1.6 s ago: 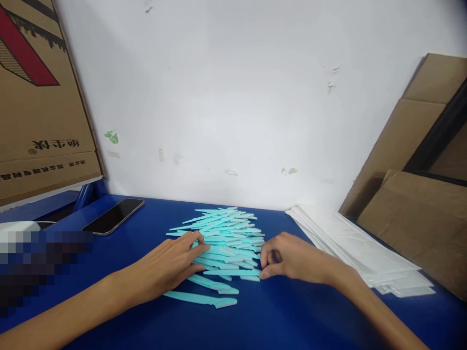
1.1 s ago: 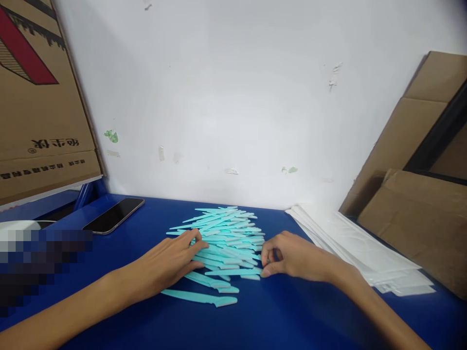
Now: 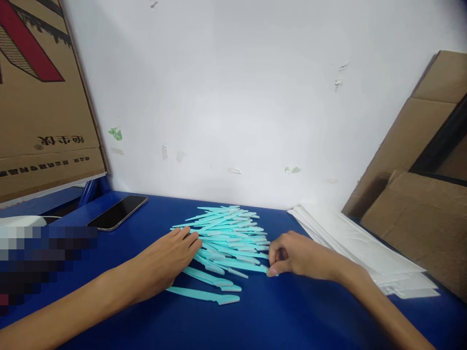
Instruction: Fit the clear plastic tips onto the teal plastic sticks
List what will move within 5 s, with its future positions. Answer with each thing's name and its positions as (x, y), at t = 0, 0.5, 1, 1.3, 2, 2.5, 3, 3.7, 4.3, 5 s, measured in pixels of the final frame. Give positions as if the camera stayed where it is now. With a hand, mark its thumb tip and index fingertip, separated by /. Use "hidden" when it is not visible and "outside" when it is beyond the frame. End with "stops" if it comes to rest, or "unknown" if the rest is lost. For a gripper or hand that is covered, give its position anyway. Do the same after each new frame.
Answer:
bunch of teal plastic sticks: (206, 254) (196, 239) (215, 248) (217, 265) (212, 272) (218, 268) (221, 267) (211, 243) (216, 250) (219, 260)
clear plastic tip: hidden hidden hidden hidden hidden hidden (243, 270) (280, 233) (279, 224) hidden
left hand: (173, 262)/(195, 252) (168, 244)/(188, 240) (183, 259)/(202, 254) (202, 276)/(203, 269) (187, 271)/(198, 262) (197, 275)/(202, 268) (222, 283)/(212, 276) (206, 249)/(195, 255) (207, 253)/(194, 263) (216, 266)/(203, 276)
right hand: (267, 276)/(275, 274) (268, 274)/(277, 274) (249, 246)/(240, 225) (239, 254)/(222, 253) (206, 305)/(215, 257) (229, 274)/(225, 273) (234, 266)/(224, 277) (278, 226)/(277, 234) (276, 222)/(276, 227) (241, 260)/(226, 254)

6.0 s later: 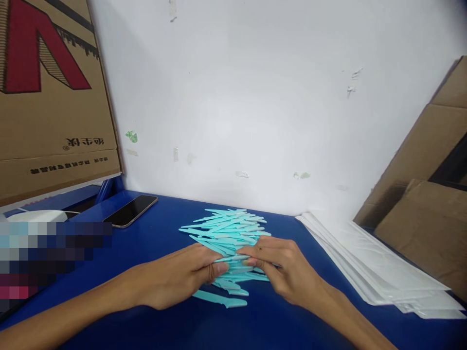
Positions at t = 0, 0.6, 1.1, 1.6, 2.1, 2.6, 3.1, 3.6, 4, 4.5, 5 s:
teal plastic stick: (252, 276) (252, 276) (252, 276) (252, 276) (252, 276) (252, 276) (252, 276) (252, 276) (252, 276) (245, 276) (242, 275)
bunch of teal plastic sticks: (229, 263) (217, 238) (219, 241) (220, 245) (224, 257) (215, 232) (215, 257) (215, 277) (217, 284) (214, 289) (214, 289)
clear plastic tips: (244, 259) (286, 230) (297, 242) (304, 256) (304, 256) (304, 256) (304, 256) (304, 256) hidden hidden hidden
clear plastic tips: hidden hidden hidden hidden (243, 255) (282, 221) (295, 232) (298, 238) stops
left hand: (229, 263)/(211, 284) (217, 240)/(202, 258) (220, 245)/(199, 266) (223, 254)/(217, 268) (229, 264)/(206, 284) (218, 240)/(198, 254) (216, 270)/(210, 261) (209, 284)/(208, 275) (208, 293)/(213, 277) (215, 278)/(210, 279) (205, 245)/(208, 245)
right hand: (250, 259)/(232, 259) (287, 228)/(285, 234) (295, 240)/(300, 248) (292, 236)/(296, 239) (243, 252)/(243, 267) (284, 221)/(280, 227) (297, 231)/(293, 232) (298, 229)/(298, 231) (272, 265)/(278, 261) (262, 284)/(270, 279) (256, 275)/(249, 252)

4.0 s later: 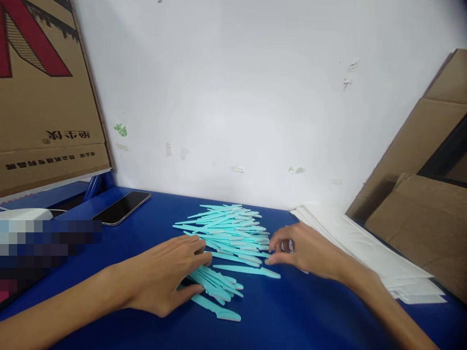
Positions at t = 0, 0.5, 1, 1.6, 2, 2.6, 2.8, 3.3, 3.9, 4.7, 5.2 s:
teal plastic stick: (247, 269) (240, 271) (236, 270) (234, 268) (235, 268) hidden hidden hidden hidden hidden hidden
bunch of teal plastic sticks: (232, 254) (232, 254) (228, 253) (227, 257) (226, 257) (221, 258) (220, 259) (220, 260) (220, 256) stops
left hand: (203, 290)/(208, 273) (209, 274)/(204, 275) (199, 241)/(202, 241) (205, 254)/(211, 248) (195, 245)/(200, 251) (204, 249)/(215, 246) (205, 252)/(218, 250) (208, 263)/(218, 252) (204, 257)/(209, 253) (180, 252)/(201, 251) (194, 252)/(200, 254)
right hand: (267, 260)/(273, 256) (257, 278)/(265, 274) (251, 270)/(245, 248) (248, 269)/(245, 254) (250, 270)/(248, 257) (242, 271)/(236, 257) (241, 269)/(234, 258) (240, 270)/(232, 259) (240, 265)/(242, 267) (239, 265)/(231, 257) (242, 263)/(227, 252)

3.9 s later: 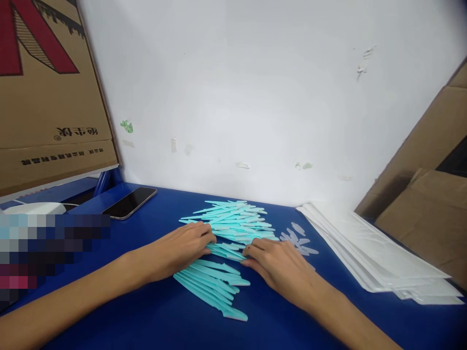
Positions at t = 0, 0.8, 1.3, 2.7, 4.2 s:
bunch of teal plastic sticks: (225, 251) (223, 248) (223, 248) (210, 234) (219, 241)
left hand: (209, 252)/(214, 248) (185, 246)/(205, 246) (199, 246)/(205, 248) (207, 241)/(199, 246) (225, 244)/(194, 266)
right hand: (245, 260)/(247, 262) (244, 260)/(235, 252) (247, 258)/(232, 247) (215, 244)/(212, 233) (234, 235)/(237, 251)

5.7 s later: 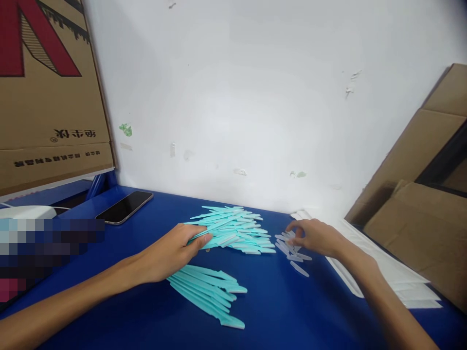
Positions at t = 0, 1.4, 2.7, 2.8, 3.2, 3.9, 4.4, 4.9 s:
bunch of teal plastic sticks: (216, 236) (220, 241) (213, 220) (215, 224) (215, 247) (216, 262) stops
clear plastic tips: hidden (236, 239) (274, 212) (278, 218) (279, 224) (276, 228) stops
left hand: (215, 235)/(195, 251) (223, 243)/(214, 260) (214, 225)/(203, 238) (211, 230)/(209, 234) (208, 251)/(207, 258) (205, 270)/(215, 253) (200, 265)/(214, 251) (201, 255)/(210, 250)
right hand: (288, 240)/(287, 234) (233, 236)/(233, 253) (274, 208)/(270, 216) (277, 214)/(277, 222) (280, 221)/(276, 226) (279, 225)/(278, 229) (258, 230)/(254, 234) (235, 260)/(230, 263)

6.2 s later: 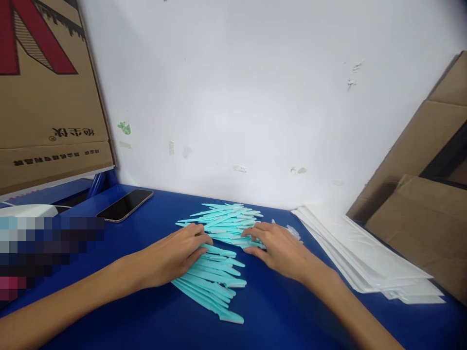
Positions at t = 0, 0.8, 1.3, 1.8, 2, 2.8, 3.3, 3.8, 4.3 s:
teal plastic stick: hidden (216, 238) (216, 239) (213, 239) (213, 239) (207, 243) stops
left hand: (206, 249)/(213, 249) (195, 235)/(203, 229) (192, 234)/(206, 229) (190, 231)/(208, 229) (184, 231)/(207, 229) (198, 241)/(211, 235) (198, 241)/(212, 234) (198, 241)/(210, 233) (199, 240)/(206, 238)
right hand: (247, 250)/(242, 236) (240, 248)/(237, 244) (242, 251)/(239, 246) (247, 255)/(248, 248) (248, 255)/(249, 250) (243, 255)/(247, 252) stops

